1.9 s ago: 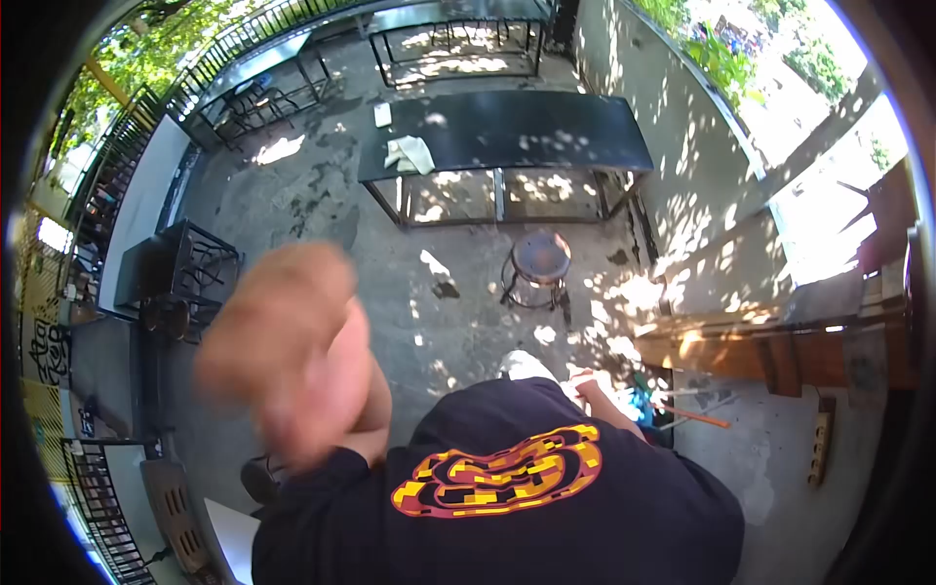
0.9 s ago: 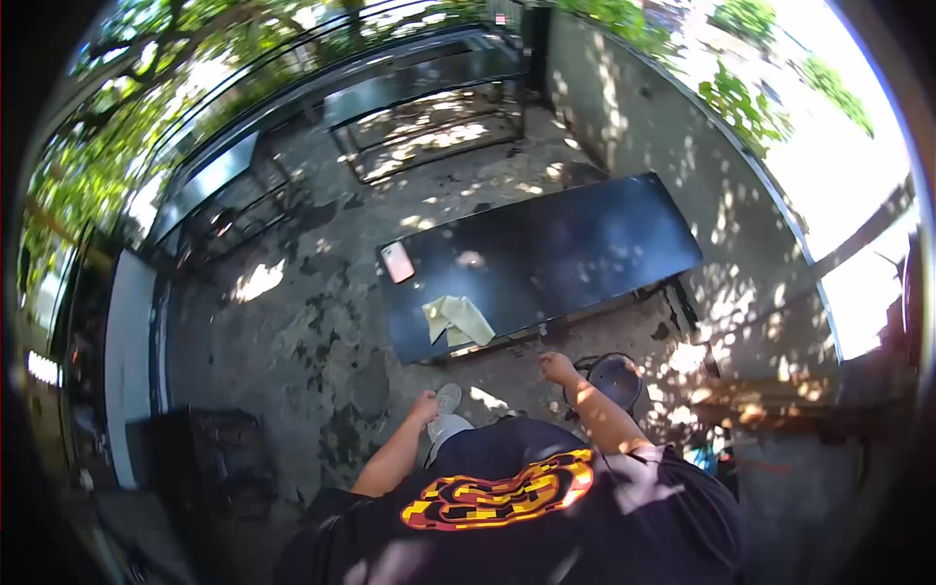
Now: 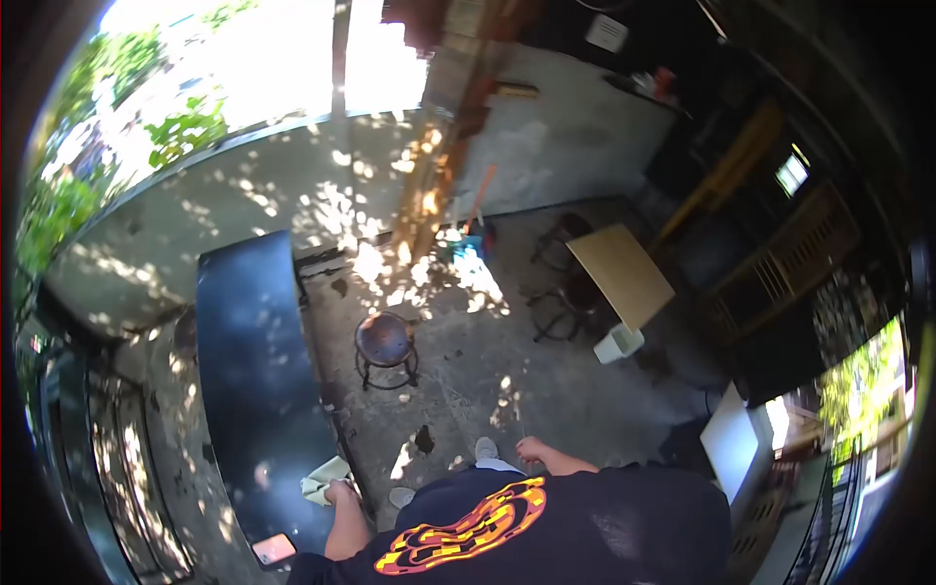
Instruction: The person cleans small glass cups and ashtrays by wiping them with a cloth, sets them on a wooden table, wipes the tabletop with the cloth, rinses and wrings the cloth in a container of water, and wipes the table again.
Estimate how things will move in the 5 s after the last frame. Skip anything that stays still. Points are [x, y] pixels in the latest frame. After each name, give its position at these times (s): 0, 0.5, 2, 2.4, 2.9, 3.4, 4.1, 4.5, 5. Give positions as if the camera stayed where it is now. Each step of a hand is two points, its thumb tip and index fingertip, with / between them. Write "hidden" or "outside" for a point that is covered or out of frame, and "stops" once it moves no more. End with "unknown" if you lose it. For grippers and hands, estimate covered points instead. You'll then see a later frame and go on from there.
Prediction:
pale yellow cloth: [325, 480] [432, 388] [723, 342] [749, 365] [754, 310] [760, 292] [741, 246] [716, 207] [680, 190]
left hand: [333, 479]/[332, 477] [438, 383]/[435, 386] [727, 340]/[724, 342] [745, 360]/[740, 358] [751, 306]/[747, 314] [770, 297]/[767, 295] [740, 256]/[736, 252] [716, 213]/[714, 211] [680, 161]/[677, 159]
right hand: [515, 456]/[513, 455] [542, 432]/[537, 429] [714, 348]/[717, 347] [748, 367]/[746, 367] [740, 334]/[738, 333] [746, 305]/[745, 301] [735, 247]/[733, 248] [707, 209]/[705, 210] [677, 189]/[674, 190]

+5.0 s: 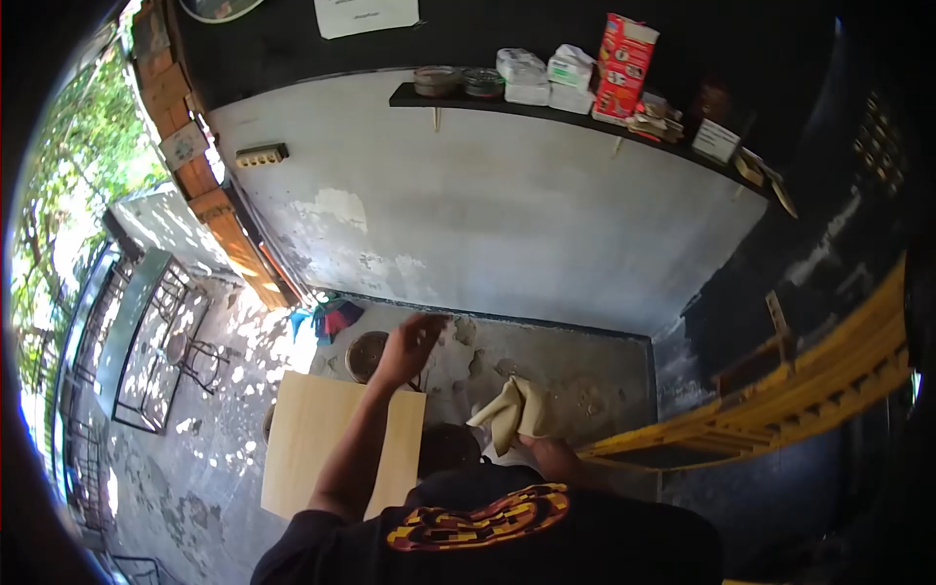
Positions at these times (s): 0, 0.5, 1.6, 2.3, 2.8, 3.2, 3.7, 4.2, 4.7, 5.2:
pale yellow cloth: [510, 412] [537, 260] [414, 364] [372, 469] [380, 502] [398, 525] [384, 554] [379, 473] [439, 447] [439, 297]
small smooth glass cup: [436, 76] [447, 65] hidden hidden [373, 536] [376, 543] [352, 575] [347, 523] [396, 475] [401, 318]
left hand: [438, 329]/[444, 320] [443, 74]/[438, 71] [375, 392]/[401, 398] [325, 470]/[359, 474] [335, 499]/[366, 507] [344, 523]/[361, 517] [336, 547]/[339, 529] [315, 507]/[322, 491] [367, 448]/[387, 448] [376, 325]/[391, 311]
right hand: [525, 403]/[515, 399] [531, 238]/[528, 250] [401, 385]/[390, 376] [350, 493]/[331, 479] [360, 521]/[335, 509] [372, 547]/[343, 542] [360, 563]/[324, 560] [337, 495]/[305, 465] [415, 459]/[387, 441] [417, 307]/[392, 287]

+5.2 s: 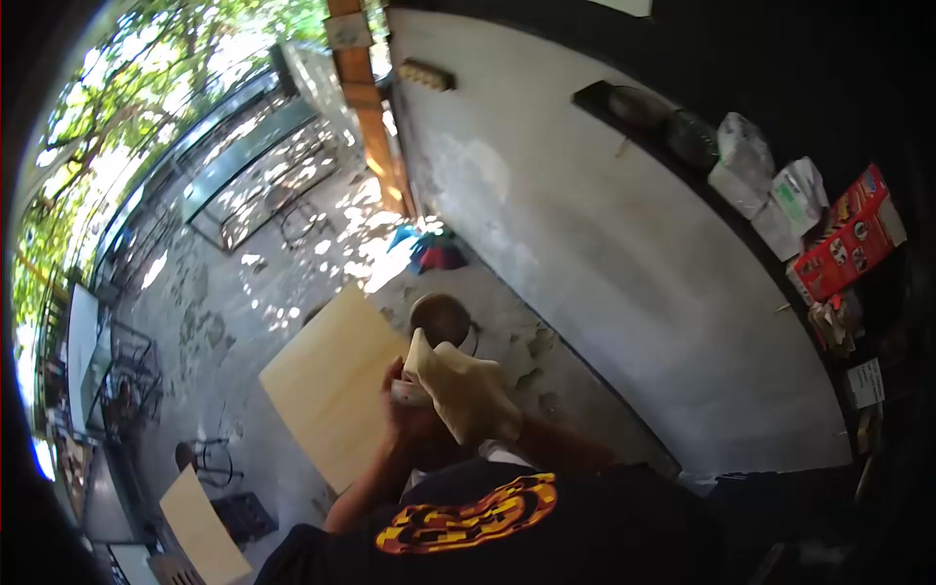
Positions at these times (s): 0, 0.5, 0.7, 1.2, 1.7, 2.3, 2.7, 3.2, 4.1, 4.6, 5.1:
pale yellow cloth: [465, 392] [522, 343] [532, 337] [540, 318] [533, 320] [531, 339] [521, 335] [472, 333] [408, 335] stops
small smooth glass cup: [411, 390] [475, 338] [481, 330] [493, 311] [480, 320] [473, 326] [479, 328] [432, 320] [367, 329] stops
left hand: [400, 360]/[424, 355] [460, 308]/[475, 309] [473, 300]/[496, 299] [480, 268]/[498, 284] [461, 290]/[476, 289] [452, 300]/[475, 302] [474, 302]/[471, 306] [421, 294]/[459, 300] [351, 309]/[378, 314] [356, 297]/[378, 292] [359, 303]/[383, 303]
right hand: [438, 386]/[425, 351] [500, 354]/[492, 325] [511, 342]/[498, 320] [533, 296]/[512, 286] [516, 295]/[500, 285] [519, 314]/[504, 306] [483, 337]/[471, 325] [446, 333]/[438, 320] [385, 344]/[373, 327] [380, 341]/[373, 324] [374, 346]/[367, 330]

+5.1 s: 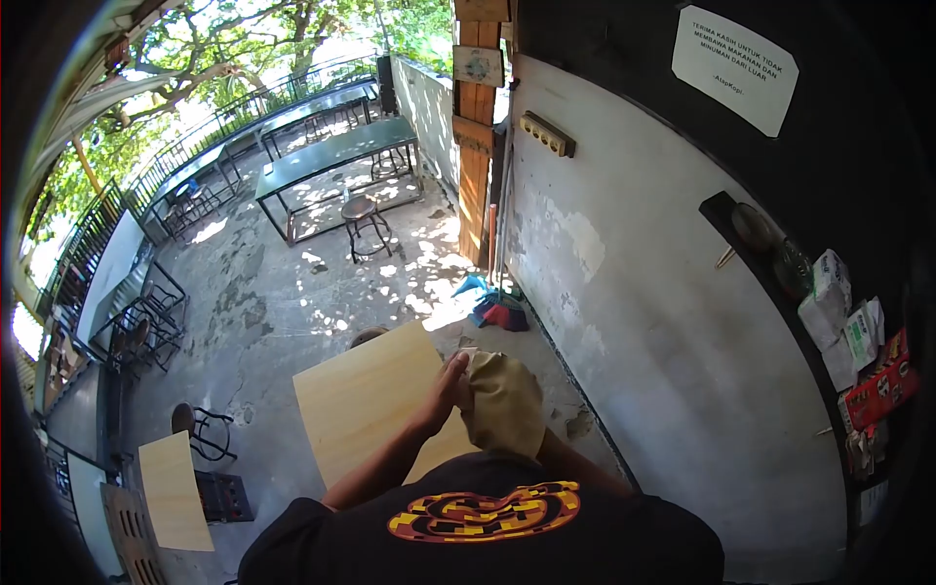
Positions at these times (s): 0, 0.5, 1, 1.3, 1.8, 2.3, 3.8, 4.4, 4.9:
pale yellow cloth: [502, 402] [501, 409] [488, 415] [490, 404] [494, 403] [503, 409] [502, 396] [536, 426] [540, 431]
small smooth glass cup: [465, 380] [464, 387] [448, 390] [450, 389] [458, 382] [468, 386] [450, 393] [416, 422] [420, 425]
left hand: [461, 359]/[482, 363] [456, 365]/[474, 366] [434, 368]/[468, 370] [433, 368]/[458, 368] [446, 360]/[464, 358] [448, 364]/[469, 364] [431, 375]/[457, 378] [418, 432]/[416, 426] [422, 436]/[420, 437]
right hand: [469, 408]/[466, 390] [477, 421]/[480, 416] [451, 422]/[440, 406] [461, 414]/[461, 388] [465, 416]/[467, 407] [470, 402]/[464, 382] [484, 403]/[486, 398] [521, 419]/[519, 411] [529, 419]/[522, 404]

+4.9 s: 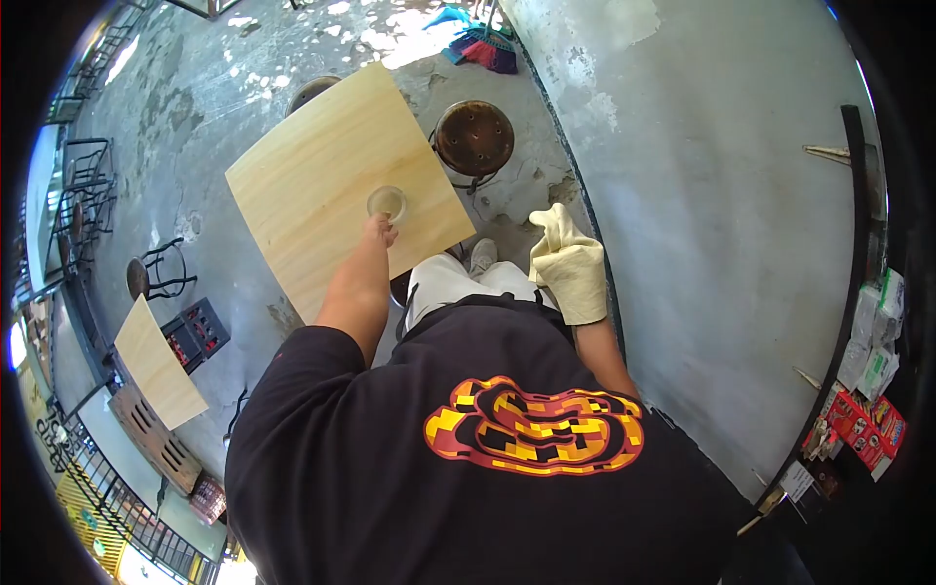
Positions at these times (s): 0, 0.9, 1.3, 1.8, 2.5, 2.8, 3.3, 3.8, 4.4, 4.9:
pale yellow cloth: [567, 266] [666, 290] [677, 300] [705, 275] [696, 260] [685, 295] [674, 321] [657, 316] [561, 277] [453, 297]
small smooth glass cup: hidden hidden hidden [732, 278] [719, 286] [717, 296] [713, 337] [691, 314] [537, 278] [357, 277]
left hand: [388, 212]/[385, 210] [884, 210]/[897, 213] [876, 224]/[883, 223] [676, 281]/[687, 274] [663, 232]/[659, 218] [688, 250]/[667, 220] [685, 283]/[668, 251] [660, 269]/[641, 235] [521, 239]/[507, 208] [353, 236]/[385, 237]
right hand: [553, 241]/[547, 221] [666, 261]/[671, 256] [682, 268]/[686, 271] [694, 263]/[716, 237] [682, 245]/[694, 211] [666, 283]/[674, 248] [650, 312]/[658, 287] [628, 309]/[634, 284] [523, 295]/[518, 266] [432, 297]/[430, 272]

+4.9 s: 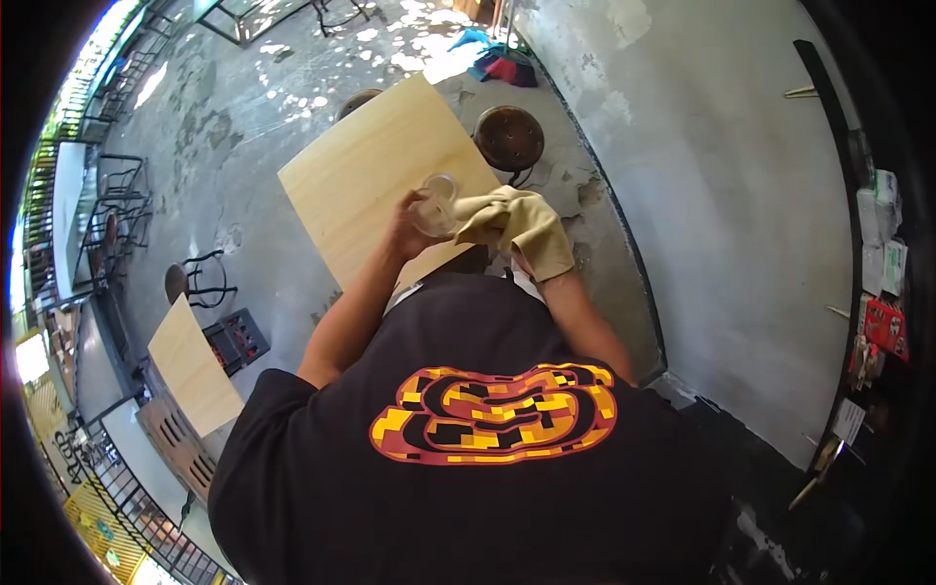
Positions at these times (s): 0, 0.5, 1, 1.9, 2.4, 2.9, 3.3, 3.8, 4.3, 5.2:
pale yellow cloth: [519, 227] [582, 255] [600, 268] [668, 286] [683, 311] [676, 241] [621, 166] [877, 196] [800, 145] [484, 172]
small smooth glass cup: [433, 214] [408, 226] [418, 219] [430, 214] [430, 214] [430, 214] [430, 214] [430, 214] hidden hidden
ribbed glass ashtray: hidden hidden hidden [864, 160] [868, 126] [672, 199] [581, 131] [451, 131] [503, 141] [449, 206]
left hand: [423, 192]/[450, 197] [410, 231]/[407, 222] [413, 219]/[415, 225] [870, 176]/[881, 171] [878, 150]/[875, 145] [682, 213]/[680, 211] [580, 141]/[587, 149] [417, 143]/[437, 130] [469, 149]/[487, 145] [417, 206]/[433, 216]
right hand: [500, 229]/[499, 205] [573, 245]/[582, 233] [587, 250]/[587, 254] [664, 275]/[672, 271] [688, 299]/[687, 302] [644, 239]/[649, 231] [571, 178]/[574, 162] [898, 194]/[895, 184] [822, 134]/[826, 117] [468, 174]/[462, 163]

